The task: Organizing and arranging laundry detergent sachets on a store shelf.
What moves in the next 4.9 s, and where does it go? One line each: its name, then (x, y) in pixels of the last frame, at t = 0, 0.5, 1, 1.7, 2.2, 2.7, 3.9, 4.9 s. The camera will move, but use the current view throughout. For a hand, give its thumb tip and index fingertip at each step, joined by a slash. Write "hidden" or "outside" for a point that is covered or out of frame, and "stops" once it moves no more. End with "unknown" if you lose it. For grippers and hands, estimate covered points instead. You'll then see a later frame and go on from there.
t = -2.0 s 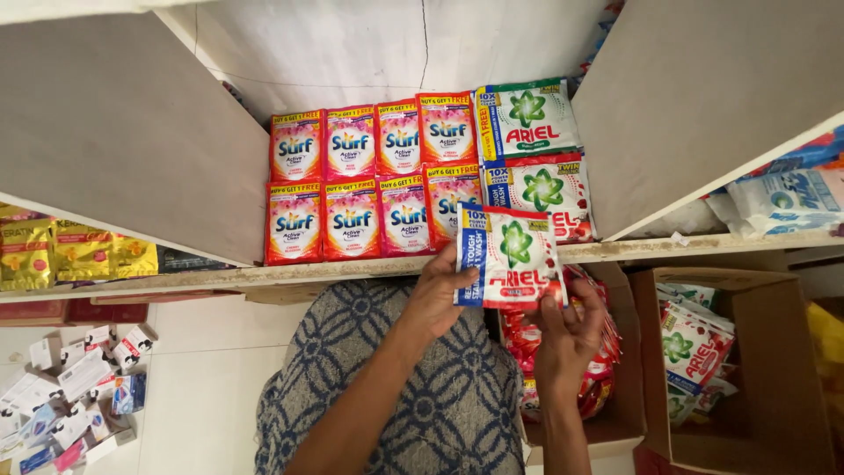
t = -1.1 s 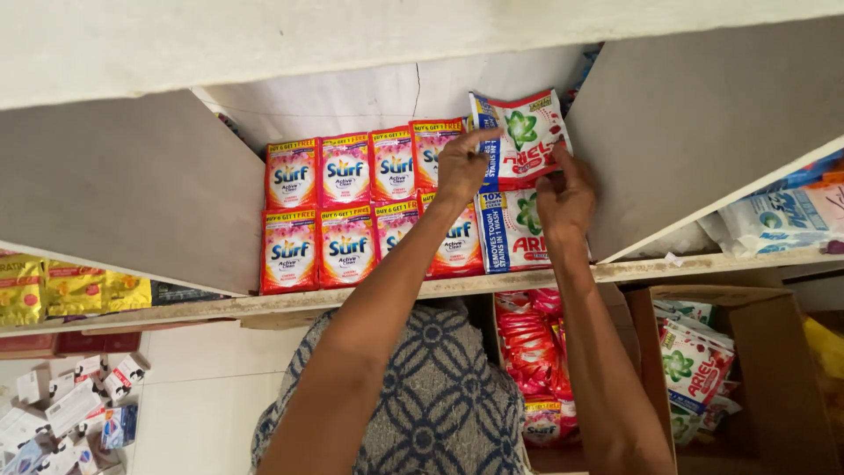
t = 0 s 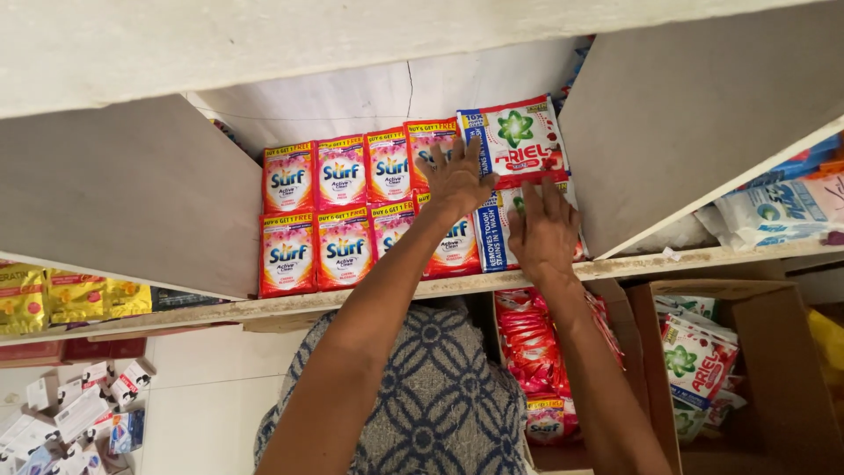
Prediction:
red and white Ariel detergent sachet: (694, 362) (694, 362) (694, 362) (694, 362) (694, 362) (694, 362) (751, 369) (601, 315)
left hand: (495, 178)/(474, 137) (491, 176)/(473, 138) (489, 176)/(494, 150) (534, 239)/(537, 210) (641, 425)/(661, 375) (661, 444)/(662, 383) (641, 394)/(631, 359) (571, 289)/(577, 280)
right hand: (514, 214)/(526, 183) (512, 268)/(516, 253) (546, 335)/(549, 331) (640, 370)/(652, 354) (686, 391)/(692, 387) (687, 378)/(688, 372) (757, 391)/(772, 374) (658, 343)/(658, 331)

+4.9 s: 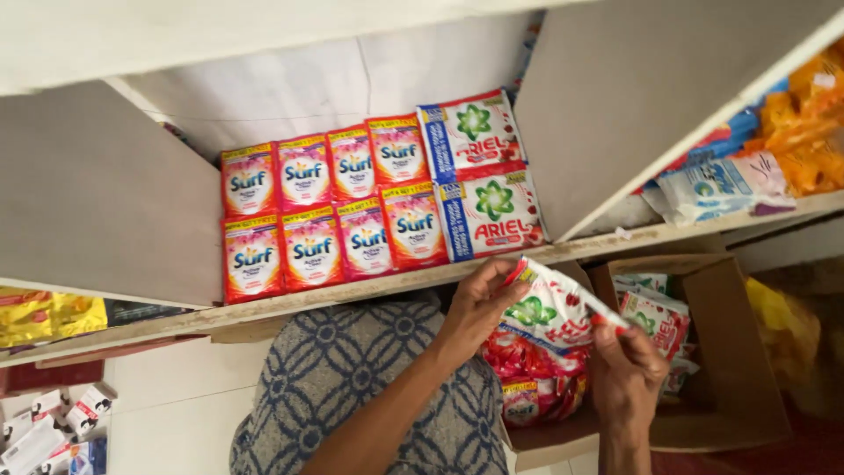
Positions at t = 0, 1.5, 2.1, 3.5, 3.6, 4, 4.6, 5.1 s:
red and white Ariel detergent sachet: (554, 309) (519, 305) (517, 304) (519, 301) (519, 299) (524, 306) (518, 305) (508, 291)
left hand: (526, 287)/(530, 278) (518, 304)/(517, 297) (518, 302)/(515, 292) (523, 305)/(520, 299) (523, 304)/(520, 297) (523, 308)/(521, 300) (473, 286)/(466, 271) (469, 281)/(468, 275)
right hand: (607, 330)/(606, 319) (535, 305)/(538, 291) (534, 313)/(536, 301) (528, 311)/(531, 299) (526, 312)/(534, 296) (521, 317)/(528, 300) (569, 301)/(573, 292) (542, 315)/(549, 304)

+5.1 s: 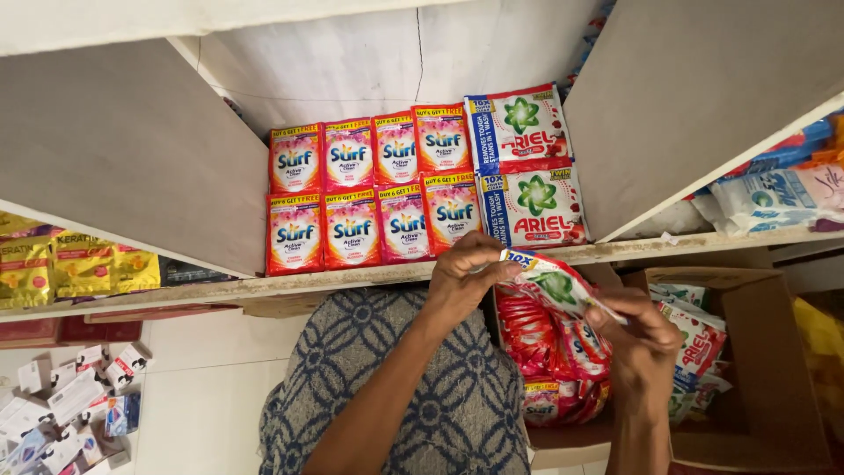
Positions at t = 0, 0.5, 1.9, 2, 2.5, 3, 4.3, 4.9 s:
red and white Ariel detergent sachet: (555, 285) (554, 301) (548, 292) (545, 296) (544, 294) (535, 286) (535, 263) (524, 256)
left hand: (517, 272)/(517, 265) (549, 299)/(547, 283) (546, 292)/(538, 289) (542, 288)/(535, 278) (543, 309)/(540, 292) (542, 305)/(542, 287) (509, 250)/(507, 246) (504, 243)/(502, 234)
right hand: (592, 311)/(600, 301) (561, 313)/(566, 294) (569, 308)/(576, 297) (567, 309)/(572, 299) (560, 311)/(565, 296) (561, 298)/(569, 288) (552, 280)/(562, 265) (552, 269)/(555, 256)

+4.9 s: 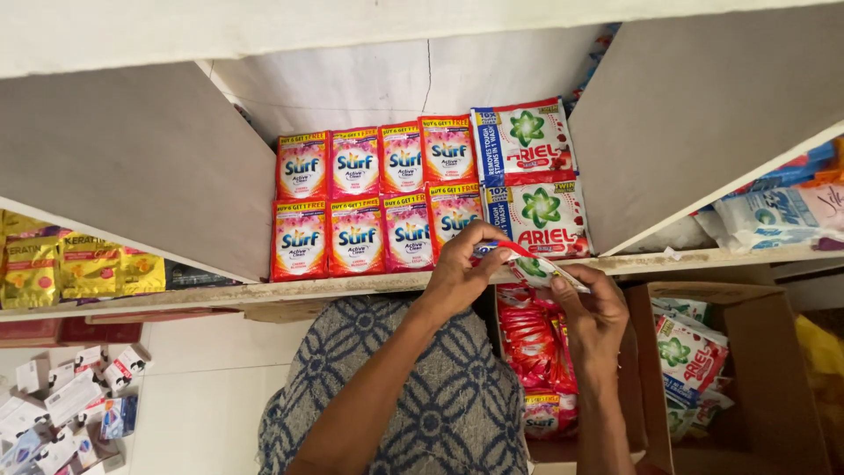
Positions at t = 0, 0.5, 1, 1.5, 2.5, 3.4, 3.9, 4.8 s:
red and white Ariel detergent sachet: (530, 267) (530, 257) (532, 259) (530, 260) (530, 262) (514, 278) (515, 285) (518, 284)
left hand: (510, 254)/(509, 245) (500, 247)/(506, 227) (512, 251)/(515, 238) (517, 251)/(515, 245) (501, 248)/(503, 240) (498, 281)/(496, 251) (519, 285)/(513, 267) (518, 277)/(512, 262)
right hand: (557, 280)/(560, 268) (565, 264)/(567, 256) (557, 262)/(560, 251) (545, 258)/(548, 249) (585, 277)/(582, 272) (544, 274)/(544, 263) (543, 270)/(544, 267) (536, 285)/(538, 279)

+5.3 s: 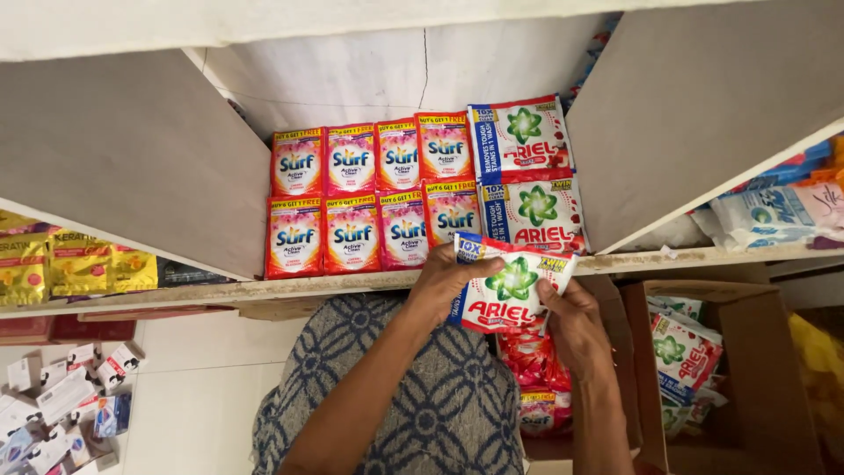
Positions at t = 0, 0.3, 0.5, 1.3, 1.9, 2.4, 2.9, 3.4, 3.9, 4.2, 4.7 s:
red and white Ariel detergent sachet: (512, 285) (516, 284) (518, 290) (508, 274) (523, 237) (534, 217) (533, 218) (532, 212) (536, 214) (539, 208) (539, 208)
left hand: (500, 267)/(497, 257) (498, 261)/(496, 259) (500, 266)/(496, 262) (458, 232)/(478, 245) (495, 245)/(481, 196) (505, 222)/(518, 190) (500, 230)/(507, 198) (541, 245)/(537, 209) (537, 243)/(533, 205) (535, 244)/(540, 214) (547, 251)/(554, 228)
right hand: (542, 284)/(535, 269) (551, 284)/(545, 271) (552, 288)/(544, 276) (547, 303)/(548, 288) (570, 268)/(582, 252) (579, 248)/(584, 237) (581, 252)/(586, 237) (568, 263)/(571, 245) (550, 263)/(556, 248) (549, 295)/(551, 284) (571, 325)/(572, 314)

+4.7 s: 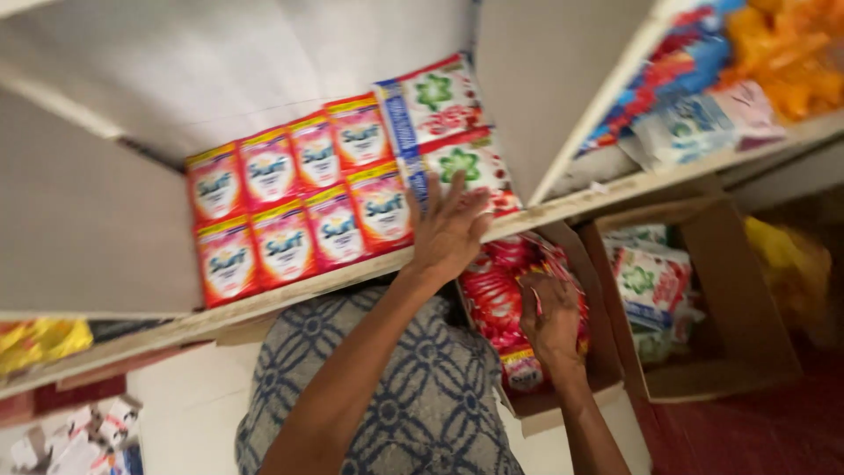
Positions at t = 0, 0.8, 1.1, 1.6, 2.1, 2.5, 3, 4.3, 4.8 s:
red and white Ariel detergent sachet: (650, 284) (650, 284) (650, 284) (650, 284) (643, 281) (632, 284) (634, 286) (621, 316) (587, 304)
left hand: (487, 222)/(490, 198) (595, 361)/(612, 322) (576, 359)/(590, 325) (571, 358)/(582, 323) (566, 359)/(576, 327) (564, 358)/(573, 331) (564, 355)/(571, 329) (560, 302)/(563, 290) (550, 307)/(552, 294)
right hand: (526, 290)/(525, 280) (633, 316)/(637, 310) (633, 320)/(637, 310) (630, 317)/(667, 308) (625, 312)/(637, 310) (612, 314)/(618, 320) (630, 309)/(630, 308) (632, 329)/(633, 320) (624, 316)/(608, 315)

